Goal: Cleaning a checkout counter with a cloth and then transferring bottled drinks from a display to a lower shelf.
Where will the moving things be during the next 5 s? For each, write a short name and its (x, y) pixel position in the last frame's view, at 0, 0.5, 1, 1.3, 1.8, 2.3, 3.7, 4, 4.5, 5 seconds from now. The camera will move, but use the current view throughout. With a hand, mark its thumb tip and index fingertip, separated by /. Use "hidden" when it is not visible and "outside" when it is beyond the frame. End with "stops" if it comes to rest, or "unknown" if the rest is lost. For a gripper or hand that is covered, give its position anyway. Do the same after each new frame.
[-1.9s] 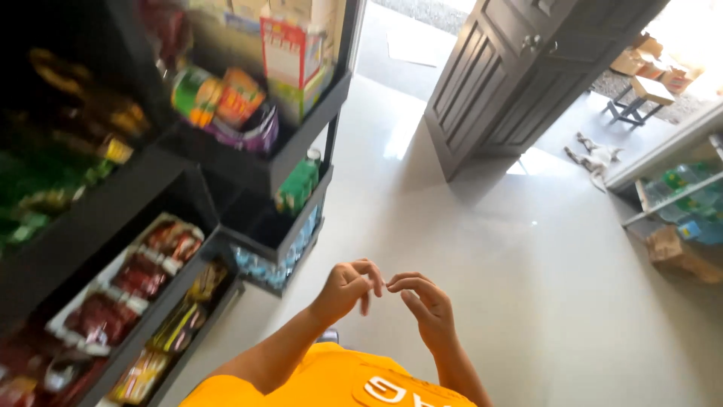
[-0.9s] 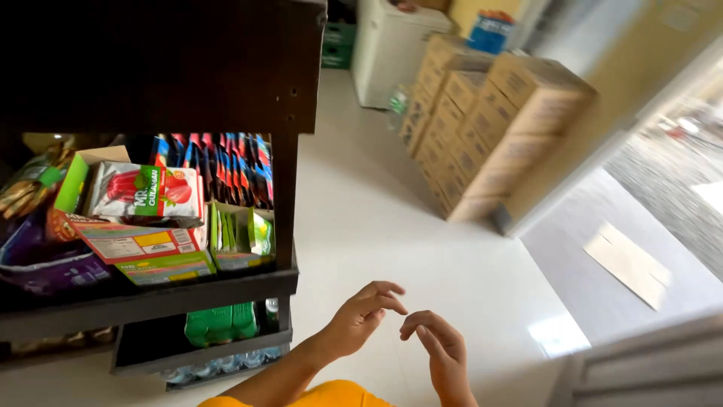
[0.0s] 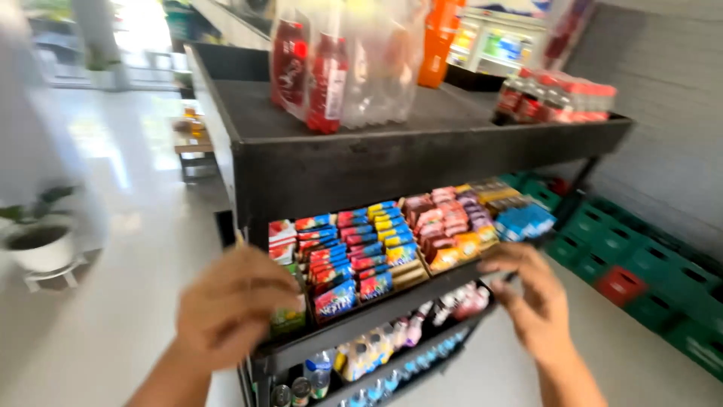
red Sting drink bottle: (328, 79) (328, 79) (328, 79) (350, 92) (397, 34) (152, 330) outside outside (75, 121) (119, 111)
red Sting drink bottle: (289, 62) (289, 62) (289, 62) (310, 84) outside outside outside outside (69, 130) (104, 110)
clear plastic wrap: (367, 62) (367, 62) (373, 83) (367, 87) outside (39, 233) outside (56, 205) (121, 147) (134, 113)
left hand: (268, 316)/(297, 306) (364, 70)/(326, 48) (354, 65)/(327, 50) (319, 50)/(313, 9) (325, 28)/outside outside outside outside (74, 113)/(73, 116) (108, 97)/(105, 97)
right hand: (492, 289)/(483, 274) (390, 65)/(392, 31) (357, 38)/(366, 5) (349, 54)/(353, 18) (423, 26)/outside (145, 271)/(102, 181) outside/(3, 181) (60, 187)/(55, 188) (112, 138)/(115, 140) (132, 95)/(134, 103)

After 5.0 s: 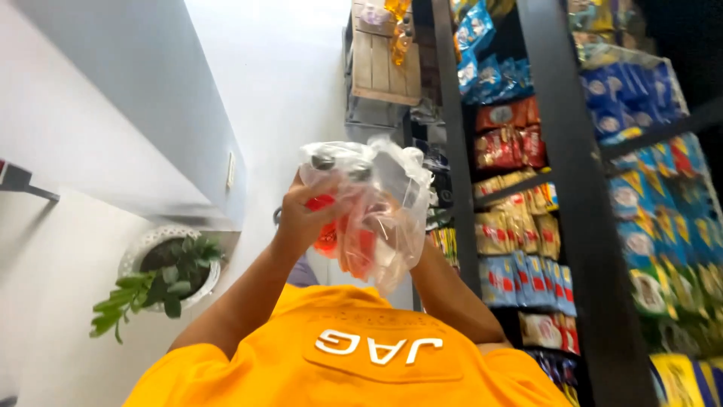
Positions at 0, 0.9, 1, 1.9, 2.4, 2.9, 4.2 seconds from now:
red Sting drink bottle: (358, 226) (401, 39) (411, 22) (398, 77) (402, 73) stops
red Sting drink bottle: (324, 209) outside outside outside outside outside (406, 12)
clear plastic wrap: (378, 203) outside outside (390, 3) (401, 3) outside outside
left hand: (351, 212)/(340, 197) outside outside outside outside outside outside
right hand: (405, 204)/(395, 197) (423, 31)/(428, 38) (431, 14)/(428, 25) (392, 76)/(399, 76) (401, 26)/(406, 35) outside (404, 8)/(410, 10)

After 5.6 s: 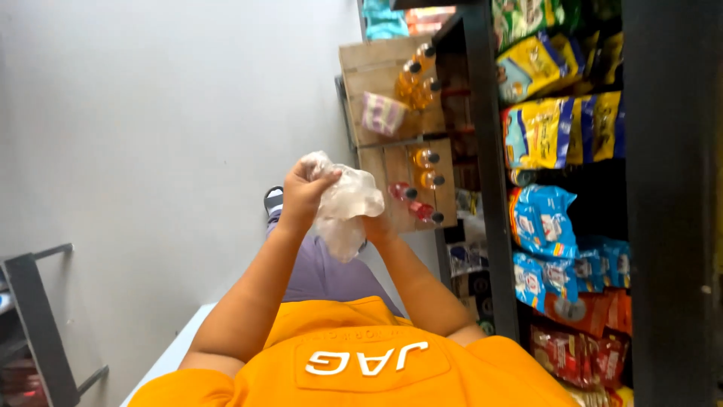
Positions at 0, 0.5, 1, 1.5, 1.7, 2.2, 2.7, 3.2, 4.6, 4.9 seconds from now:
clear plastic wrap: (345, 203) (206, 82) outside outside outside outside outside outside outside hidden
purple and white striped cloth: (383, 114) (383, 114) (383, 114) (383, 114) (383, 114) (383, 114) (383, 114) (383, 114) (444, 230) (503, 403)
left hand: (342, 175)/(323, 170) (209, 74)/(210, 56) outside outside outside outside (339, 3)/outside (330, 105)/(337, 110) (458, 221)/(465, 218) (470, 384)/(505, 376)
right hand: (355, 200)/(368, 170) (192, 152)/(209, 52) outside outside outside outside (282, 86)/(293, 90) (317, 127)/(322, 129) (446, 264)/(450, 242) outside

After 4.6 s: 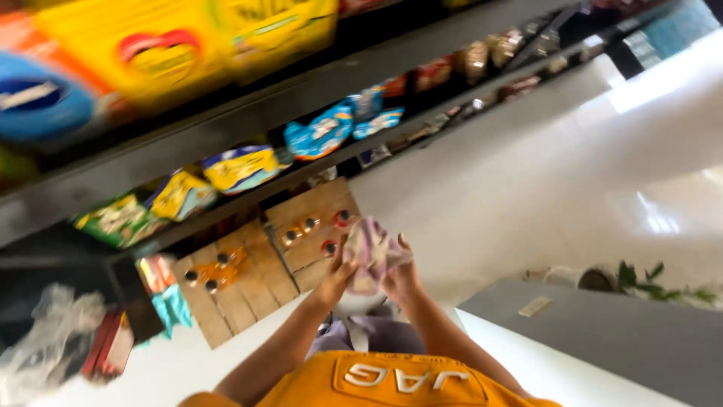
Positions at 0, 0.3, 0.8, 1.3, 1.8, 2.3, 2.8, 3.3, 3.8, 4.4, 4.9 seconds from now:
purple and white striped cloth: (371, 254) (514, 177) outside outside outside outside outside outside outside outside outside
left hand: (362, 260)/(353, 236) (500, 200)/(485, 166) outside outside outside outside outside outside outside outside outside
right hand: (399, 238)/(377, 235) (548, 179)/(534, 187) outside/(706, 109) outside outside outside outside outside outside outside outside

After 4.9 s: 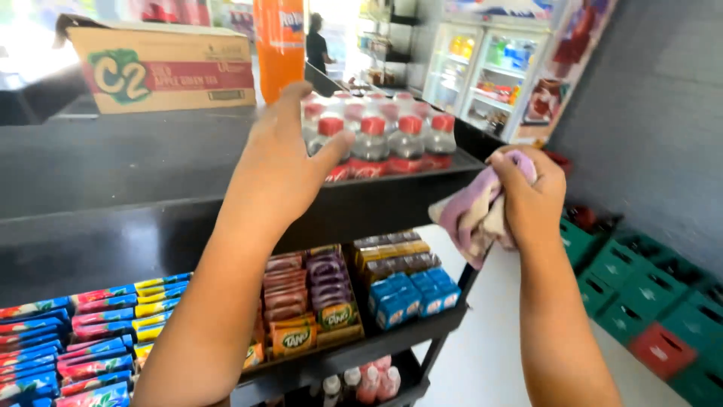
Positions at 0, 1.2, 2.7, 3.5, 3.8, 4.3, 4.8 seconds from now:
purple and white striped cloth: (480, 209) (468, 167) (454, 191) (459, 276) outside outside outside
shrink-wrapped Coca-Cola bottle pack: (378, 136) (366, 137) (357, 121) (250, 198) outside hidden hidden
left hand: (346, 141)/(300, 89) (349, 98)/(306, 136) (329, 118)/(309, 108) outside/(67, 279) unknown
right hand: (497, 165)/(491, 164) (455, 95)/(440, 125) (441, 154)/(428, 124) (459, 216)/(410, 124) outside/(183, 396) outside outside

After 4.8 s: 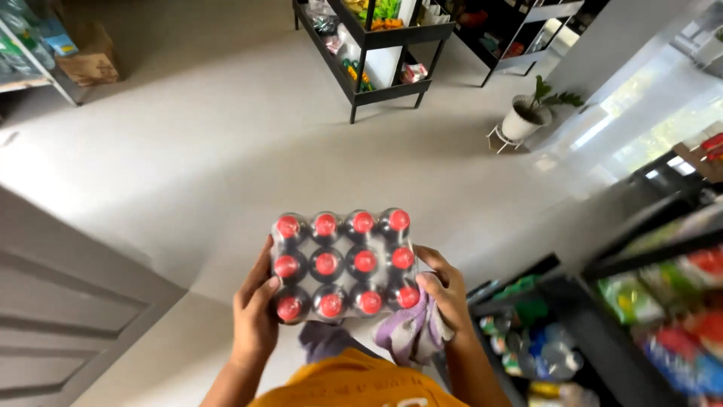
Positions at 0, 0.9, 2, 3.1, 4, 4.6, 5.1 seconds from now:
purple and white striped cloth: (415, 328) (474, 99) (693, 67) outside outside outside (718, 128)
shrink-wrapped Coca-Cola bottle pack: (345, 263) (480, 45) (695, 37) outside outside outside outside
left hand: (274, 285)/(274, 243) (455, 7)/(467, 14) (684, 8)/(684, 23) outside outside outside outside
right hand: (420, 281)/(408, 250) (495, 85)/(506, 86) (722, 61)/(712, 66) outside outside outside outside

